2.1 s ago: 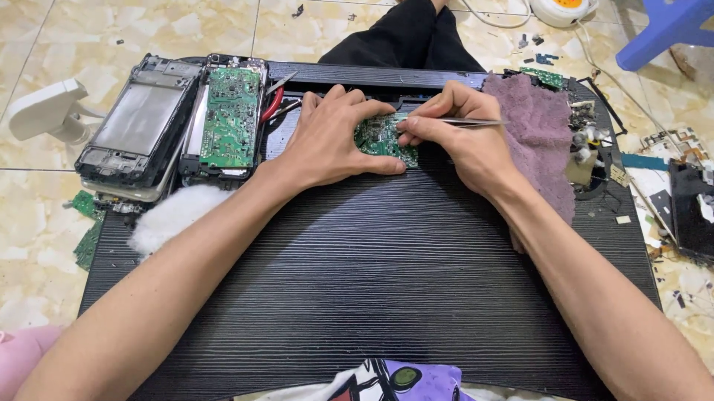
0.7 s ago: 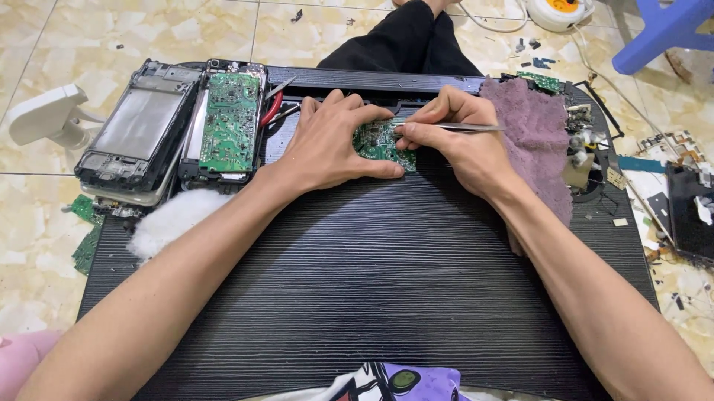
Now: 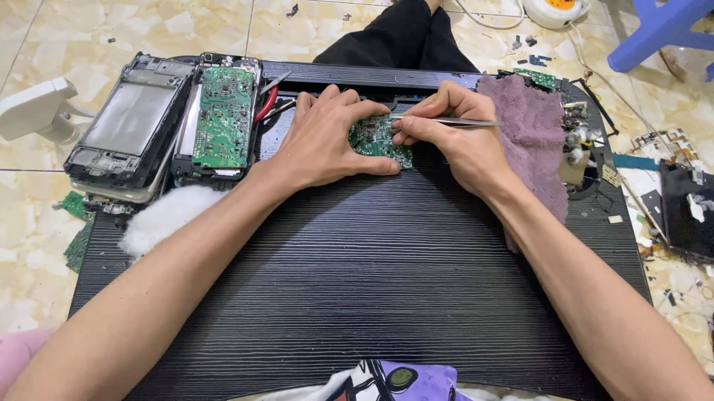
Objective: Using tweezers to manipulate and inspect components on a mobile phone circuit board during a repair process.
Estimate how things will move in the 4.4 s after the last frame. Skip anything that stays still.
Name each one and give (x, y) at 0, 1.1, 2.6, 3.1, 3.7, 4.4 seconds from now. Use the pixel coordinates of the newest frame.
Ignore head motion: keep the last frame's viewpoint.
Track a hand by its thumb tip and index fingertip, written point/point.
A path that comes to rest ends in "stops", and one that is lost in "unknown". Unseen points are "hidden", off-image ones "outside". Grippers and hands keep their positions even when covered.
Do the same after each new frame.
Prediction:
right hand: (403, 120)/(419, 120) (399, 123)/(416, 122) (401, 120)/(418, 120) (399, 125)/(418, 124) (398, 126)/(416, 124) (414, 114)/(434, 113)

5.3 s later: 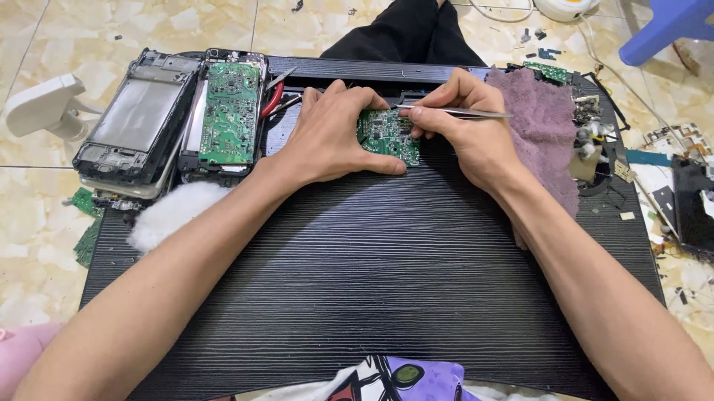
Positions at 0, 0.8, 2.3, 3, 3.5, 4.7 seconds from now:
right hand: (414, 113)/(435, 111) (418, 112)/(437, 108) (416, 112)/(434, 108) (415, 111)/(434, 109) (425, 100)/(445, 96) (416, 111)/(435, 107)

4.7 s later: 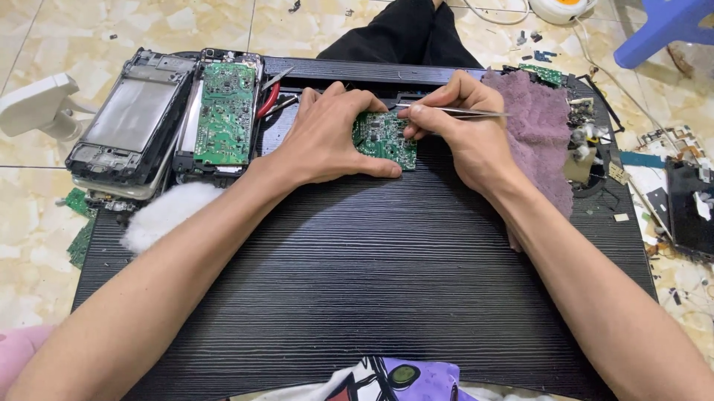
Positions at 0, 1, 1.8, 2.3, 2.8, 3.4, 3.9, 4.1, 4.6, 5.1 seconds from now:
small green circuit board: (384, 139) (382, 142) (383, 140) (384, 139) (384, 131) (387, 104) (391, 103) (394, 105) (346, 66) (336, 65)
metal tweezers: (453, 110) (445, 117) (458, 108) (450, 109) (463, 106) (492, 94) (496, 100) (487, 100) (533, 142) (374, 218)
purple cleaning cloth: (538, 144) (538, 144) (538, 144) (538, 144) (538, 144) (538, 144) (538, 144) (538, 144) (521, 169) (410, 191)
left hand: (396, 177)/(381, 113) (395, 179)/(382, 115) (397, 176)/(379, 112) (397, 177)/(381, 112) (403, 156)/(385, 104) (388, 107)/(394, 78) (389, 103)/(396, 79) (391, 105)/(398, 83) (353, 67)/(338, 31) (343, 65)/(327, 33)
right hand: (414, 111)/(433, 108) (404, 118)/(425, 117) (418, 103)/(437, 101) (412, 110)/(431, 108) (429, 104)/(448, 102) (464, 80)/(476, 90) (467, 78)/(446, 53) (463, 82)/(474, 31) (521, 116)/(525, 105) (351, 199)/(345, 184)

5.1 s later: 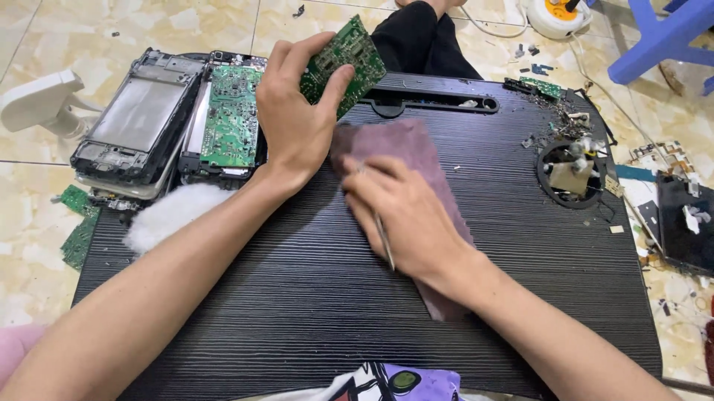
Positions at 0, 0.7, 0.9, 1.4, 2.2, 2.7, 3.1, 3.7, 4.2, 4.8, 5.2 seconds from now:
small green circuit board: (344, 69) (385, 134) (388, 137) (386, 139) (383, 136) stops
metal tweezers: (377, 221) (507, 161) (493, 150) (492, 125) (469, 126) stops
purple cleaning cloth: (415, 195) (525, 190) (538, 181) stops
left hand: (350, 70)/(336, 38) (402, 136)/(391, 98) (408, 173)/(393, 109) (403, 171)/(384, 110) (401, 168)/(390, 109) (409, 172)/(392, 111) stops
right hand: (355, 202)/(349, 186) (490, 126)/(484, 119) (458, 111)/(439, 93) (444, 124)/(454, 111) (431, 130)/(451, 131) (429, 140)/(444, 133) (429, 139)/(447, 133) stops

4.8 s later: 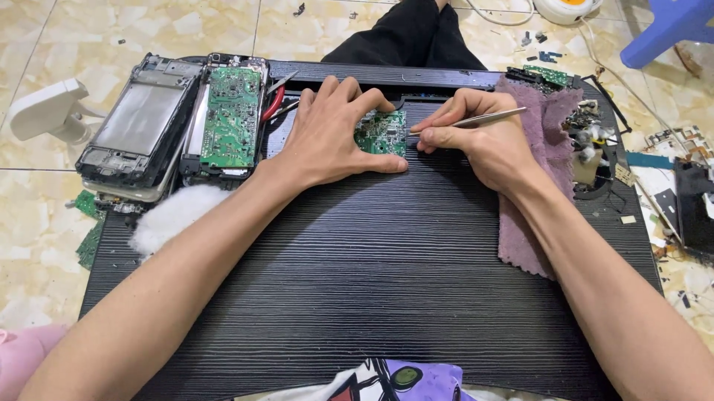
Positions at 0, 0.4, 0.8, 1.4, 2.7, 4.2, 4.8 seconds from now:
metal tweezers: (469, 121) (467, 122) (484, 116) (468, 126) (468, 125) (466, 128) (463, 130)
right hand: (426, 136)/(444, 132) (425, 136)/(445, 132) (438, 113)/(449, 118) (421, 133)/(437, 130) (423, 132)/(441, 131) (420, 136)/(437, 135) (419, 138)/(438, 136)

